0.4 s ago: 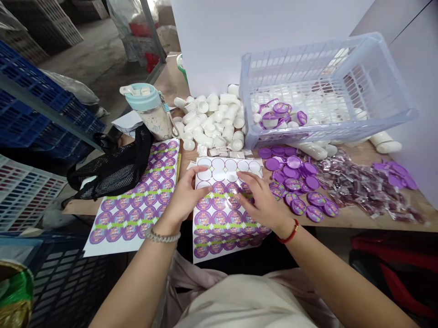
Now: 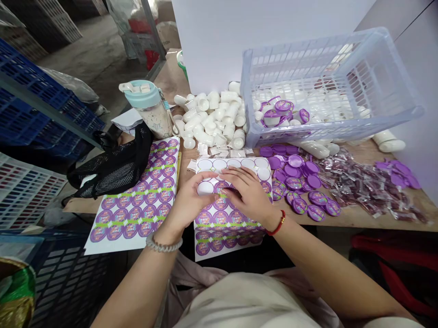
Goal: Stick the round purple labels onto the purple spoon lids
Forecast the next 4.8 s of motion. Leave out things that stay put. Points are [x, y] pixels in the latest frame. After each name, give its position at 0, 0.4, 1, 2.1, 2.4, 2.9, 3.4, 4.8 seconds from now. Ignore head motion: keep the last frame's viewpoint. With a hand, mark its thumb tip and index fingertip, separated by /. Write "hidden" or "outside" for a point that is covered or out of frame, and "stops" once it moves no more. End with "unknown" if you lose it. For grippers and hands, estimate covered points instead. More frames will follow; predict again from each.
purple spoon lid: hidden hidden hidden [283, 174] [257, 182] [248, 186] [249, 190] [247, 204]
round purple label: [222, 187] [222, 186] [225, 188] [304, 134] [307, 142] [264, 189] [252, 197] [248, 204]
left hand: [219, 197]/[218, 177] [217, 191]/[219, 183] [218, 193]/[221, 186] [225, 192]/[222, 175] [282, 222]/[266, 182] [261, 199]/[260, 194] [262, 206]/[266, 202] [257, 204]/[253, 193]
right hand: [224, 190]/[217, 178] [225, 187]/[219, 187] [225, 187]/[223, 191] [272, 171]/[297, 141] [256, 190]/[310, 151] [273, 188]/[275, 190] [256, 191]/[258, 194] [257, 204]/[257, 181]

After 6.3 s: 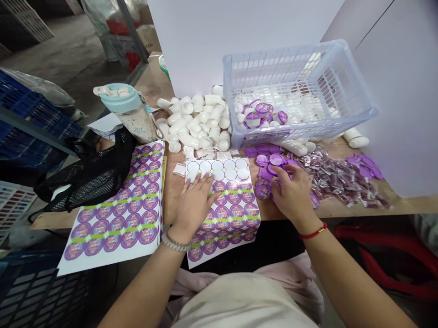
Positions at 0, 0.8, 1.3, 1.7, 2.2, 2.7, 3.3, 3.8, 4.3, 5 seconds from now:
purple spoon lid: hidden hidden hidden hidden [279, 163] [262, 195] [252, 188] [250, 191] [249, 193] [260, 197]
round purple label: [219, 187] [216, 185] [229, 184] [297, 138] [295, 138] [320, 148] [271, 197] [256, 199] [257, 197] [288, 199]
left hand: [216, 191]/[214, 175] [210, 191]/[215, 186] [214, 195]/[212, 179] [215, 191]/[211, 173] [215, 190]/[217, 178] [250, 203]/[260, 199] [256, 202]/[248, 180] [254, 203]/[248, 181] [256, 199]/[248, 186] [270, 203]/[258, 186]
right hand: [274, 180]/[273, 168] [220, 187]/[218, 190] [229, 191]/[227, 195] [271, 168]/[289, 144] [276, 164]/[293, 139] [260, 202]/[297, 159] [262, 194]/[280, 164] [256, 197]/[270, 163] [256, 198]/[266, 166] [264, 190]/[277, 164]

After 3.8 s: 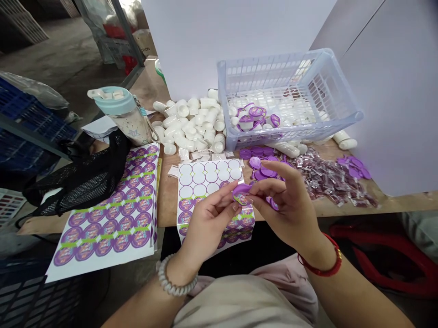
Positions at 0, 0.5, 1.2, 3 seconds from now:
purple spoon lid: [242, 192] [241, 194] [253, 198] hidden
round purple label: [242, 198] [241, 196] [251, 198] hidden
left hand: [246, 204]/[241, 183] [247, 200]/[241, 187] [262, 204]/[251, 187] [268, 170]/[266, 169]
right hand: [248, 197]/[260, 164] [248, 199]/[257, 168] [256, 192]/[269, 166] unknown

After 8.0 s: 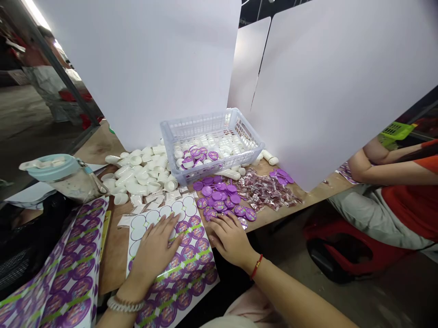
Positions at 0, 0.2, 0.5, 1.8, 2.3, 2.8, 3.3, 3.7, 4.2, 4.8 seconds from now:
partly used sheet of purple labels: [172, 257] [172, 257] [172, 257] [166, 278] [172, 269] [171, 267] [170, 268] [168, 250] [163, 246] [163, 246]
purple spoon lid: hidden hidden hidden hidden hidden hidden hidden hidden [238, 197] [220, 230]
round purple label: [182, 227] [182, 227] [182, 227] [168, 240] [173, 236] [175, 233] [175, 237] [222, 207] [245, 172] [240, 187]
left hand: [179, 232]/[179, 215] [182, 237]/[179, 220] [181, 240]/[179, 223] [170, 239]/[172, 229] [171, 239]/[171, 227] [171, 238]/[172, 226] [173, 242]/[174, 226] [179, 246]/[180, 225] [173, 233]/[174, 218] [212, 230]/[219, 225]
right hand: [210, 237]/[206, 227] [212, 232]/[209, 224] [213, 232]/[210, 222] [177, 232]/[176, 233] [175, 232]/[176, 233] [177, 232]/[176, 231] [180, 232]/[180, 239] [214, 214]/[216, 205] [237, 199]/[246, 176] [218, 236]/[238, 196]

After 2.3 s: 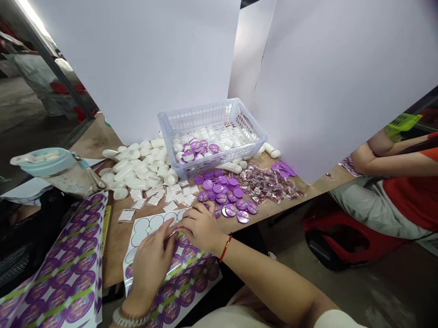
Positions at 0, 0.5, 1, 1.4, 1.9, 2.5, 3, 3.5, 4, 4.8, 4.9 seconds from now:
partly used sheet of purple labels: [174, 264] [174, 263] [173, 263] [169, 245] [165, 243] stops
purple spoon lid: hidden hidden hidden hidden [239, 191] [222, 224] [212, 207] [211, 210] [212, 214] [207, 221] [205, 220]
round purple label: [174, 231] [176, 228] [176, 232] [224, 202] [247, 166] [243, 181] [205, 210] [206, 213] [205, 216] [199, 220] [197, 219]
left hand: [173, 234]/[173, 221] [172, 233]/[173, 220] [175, 236]/[175, 220] [181, 240]/[181, 219] [175, 228]/[175, 213] [214, 224]/[221, 219] [219, 215]/[211, 195] [214, 218]/[210, 197] [216, 221]/[213, 200] [210, 219]/[202, 221] [207, 217]/[202, 214]
right hand: [176, 227]/[177, 228] [178, 227]/[177, 226] [181, 227]/[181, 233] [215, 208]/[217, 199] [238, 193]/[248, 169] [221, 230]/[241, 190] [220, 207]/[217, 208] [219, 209]/[216, 208] [218, 212]/[216, 214] [218, 214]/[214, 195] [214, 225]/[212, 198]

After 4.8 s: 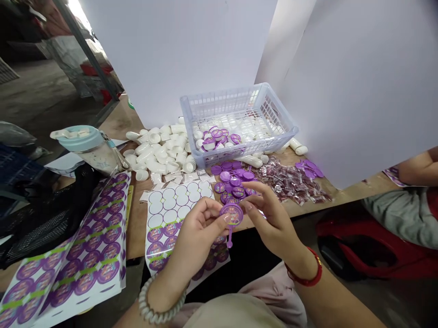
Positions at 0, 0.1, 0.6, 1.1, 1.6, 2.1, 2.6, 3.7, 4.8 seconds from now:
purple spoon lid: [231, 215] [228, 213] [231, 216] [242, 200] hidden hidden hidden hidden hidden
round purple label: [231, 215] [228, 213] [231, 216] [242, 200] hidden hidden hidden hidden hidden
purple spoon lid: hidden hidden hidden hidden [250, 176] [218, 219] [199, 197] [198, 207] [197, 195]
round purple label: [210, 204] [210, 204] [210, 204] [210, 204] [210, 204] [210, 204] [210, 204] [209, 206] [236, 195]
left hand: [236, 213]/[225, 214] [232, 211]/[224, 206] [232, 213]/[230, 208] [218, 209]/[216, 197] [211, 213]/[214, 202] [219, 217]/[220, 200] [210, 211]/[206, 199] [203, 211]/[207, 205] [203, 208]/[203, 194]
right hand: [241, 209]/[240, 188] [236, 220]/[236, 191] [227, 220]/[231, 199] [242, 201]/[238, 195] [252, 173]/[250, 173] [235, 225]/[234, 211] [230, 226]/[228, 213] [210, 203]/[208, 206] [234, 194]/[235, 195]

